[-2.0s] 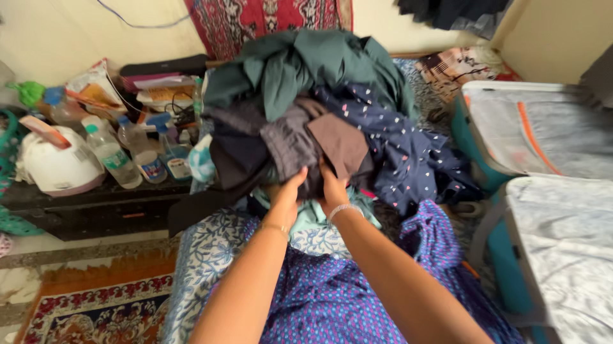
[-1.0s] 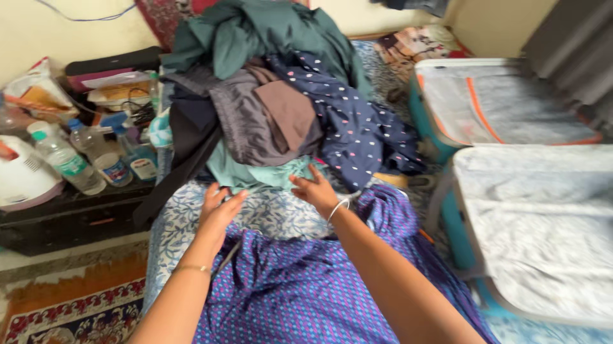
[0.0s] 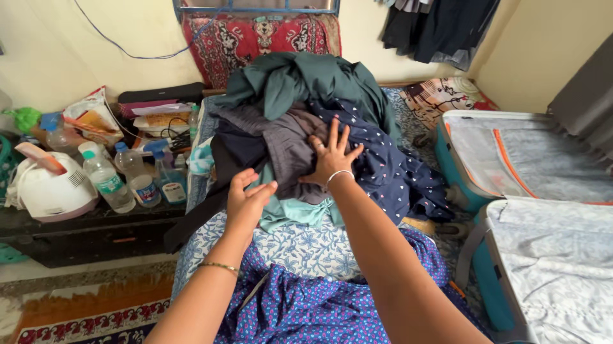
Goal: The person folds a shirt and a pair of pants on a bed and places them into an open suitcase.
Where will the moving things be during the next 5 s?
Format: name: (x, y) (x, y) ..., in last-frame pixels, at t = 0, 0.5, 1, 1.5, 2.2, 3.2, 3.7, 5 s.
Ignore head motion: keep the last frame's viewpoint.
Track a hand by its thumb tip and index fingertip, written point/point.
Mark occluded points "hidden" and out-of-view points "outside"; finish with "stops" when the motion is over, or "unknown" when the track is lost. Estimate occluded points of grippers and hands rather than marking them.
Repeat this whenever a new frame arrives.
bundle of green, navy and brown clothes: (311, 129) (321, 145) (370, 191) (369, 194) outside outside outside outside
left hand: (272, 184)/(251, 170) (266, 175)/(223, 155) (326, 211)/(318, 159) (324, 222)/(319, 211) outside outside outside outside
right hand: (303, 183)/(312, 136) (340, 210)/(334, 189) (364, 254)/(375, 235) (359, 213)/(354, 211) outside outside outside outside

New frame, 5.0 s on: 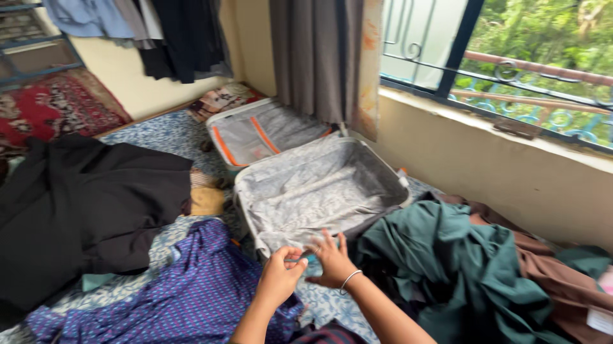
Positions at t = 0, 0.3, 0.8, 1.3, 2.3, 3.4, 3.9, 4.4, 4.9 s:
bundle of black and mint clothes: (91, 215) (91, 215) (91, 215) (91, 215) (91, 215) (83, 218) (240, 154) (446, 230) (423, 261)
open teal suitcase: (302, 172) (301, 171) (273, 163) (266, 161) stops
left hand: (306, 261)/(298, 251) (262, 251)/(266, 228) (241, 239)/(240, 237) (242, 256)/(243, 233) outside outside (168, 302)/(93, 262) (356, 294)/(324, 234) (280, 288)/(256, 257)
right hand: (311, 276)/(310, 240) (292, 271)/(297, 252) (273, 247)/(277, 231) (283, 255)/(281, 236) (104, 285)/(77, 259) (102, 195)/(85, 184) (286, 67)/(287, 54) (483, 145)/(483, 137) (345, 239)/(346, 213)

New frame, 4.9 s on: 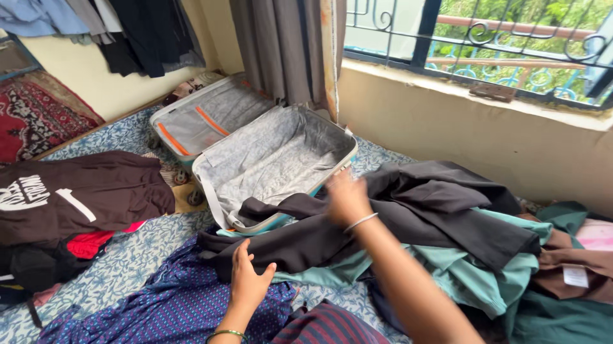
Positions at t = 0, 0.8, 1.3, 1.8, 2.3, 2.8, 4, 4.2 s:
purple patterned shirt: (172, 301) (172, 301) (172, 301) outside outside (118, 338) (102, 309) (121, 281)
bundle of black and mint clothes: (412, 225) (413, 211) (428, 221) (357, 237) stops
left hand: (275, 266)/(248, 239) (242, 278)/(217, 257) (177, 308)/(158, 293) outside outside outside unknown
right hand: (335, 212)/(334, 187) (377, 165)/(379, 172) (392, 188)/(431, 191) (260, 287)/(279, 267) (227, 272)/(245, 265) (219, 250)/(196, 214) (271, 138)/(262, 118) (257, 130)/(258, 105)

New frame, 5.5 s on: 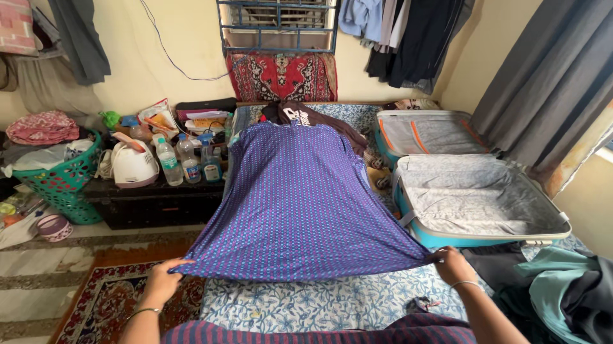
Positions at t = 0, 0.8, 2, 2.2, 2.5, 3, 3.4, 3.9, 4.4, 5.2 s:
purple patterned shirt: (302, 205) (306, 241) (308, 217) (310, 206) stops
left hand: (179, 277)/(192, 262) (158, 299)/(171, 291) (212, 181)/(213, 185) (224, 166)/(224, 169) (277, 193)/(265, 177) (278, 202)/(269, 188) (278, 202)/(270, 188) (278, 202)/(270, 188) (273, 206)/(265, 193) (219, 199)/(199, 206)
right hand: (436, 259)/(427, 255) (468, 284)/(474, 290) (408, 180)/(408, 187) (392, 166)/(399, 165) (353, 198)/(362, 184) (349, 202)/(356, 188) (349, 202)/(357, 188) (350, 201)/(357, 187) (350, 206)/(359, 192) (408, 199)/(406, 202)

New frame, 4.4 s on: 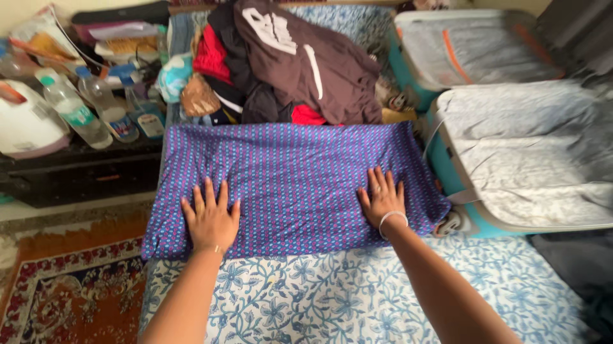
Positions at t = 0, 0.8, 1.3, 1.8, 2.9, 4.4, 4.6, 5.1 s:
purple patterned shirt: (295, 189) (298, 197) (313, 259) (304, 260) (305, 270) (333, 260) (351, 248) (362, 253)
left hand: (238, 204)/(221, 182) (129, 214)/(93, 228) (63, 169)/(11, 185) (149, 284)/(118, 289) (128, 321)/(136, 321) (132, 302)/(127, 273) (141, 296)/(128, 272) (159, 292)/(148, 267)
right hand: (359, 191)/(372, 168) (461, 187)/(456, 192) (509, 140)/(504, 141) (403, 270)/(409, 252) (407, 308)/(403, 282) (273, 233)/(276, 235) (365, 244)/(363, 239) (384, 278)/(386, 283)

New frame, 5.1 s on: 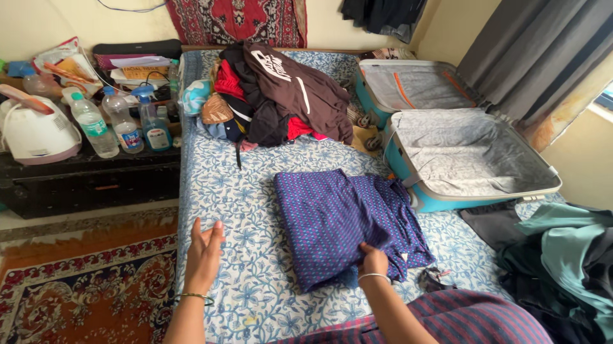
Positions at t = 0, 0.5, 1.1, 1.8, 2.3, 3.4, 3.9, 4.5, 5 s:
purple patterned shirt: (347, 227) (347, 230) (349, 229) (328, 229) (296, 241) (320, 239) (319, 244) (317, 240) (313, 242)
left hand: (218, 224)/(197, 220) (197, 225)/(182, 225) (192, 224)/(182, 220) (196, 217)/(181, 211) (203, 218)/(189, 215) (228, 227)/(220, 223) (236, 233)/(225, 225) (305, 279)/(289, 245) (300, 289)/(299, 279)
right hand: (364, 244)/(366, 247) (360, 259)/(376, 261) (278, 248)/(285, 212) (262, 236)/(254, 214) (267, 219)/(256, 193) (354, 235)/(350, 211) (297, 259)/(306, 231) (277, 221)/(284, 198) (270, 214)/(280, 184)

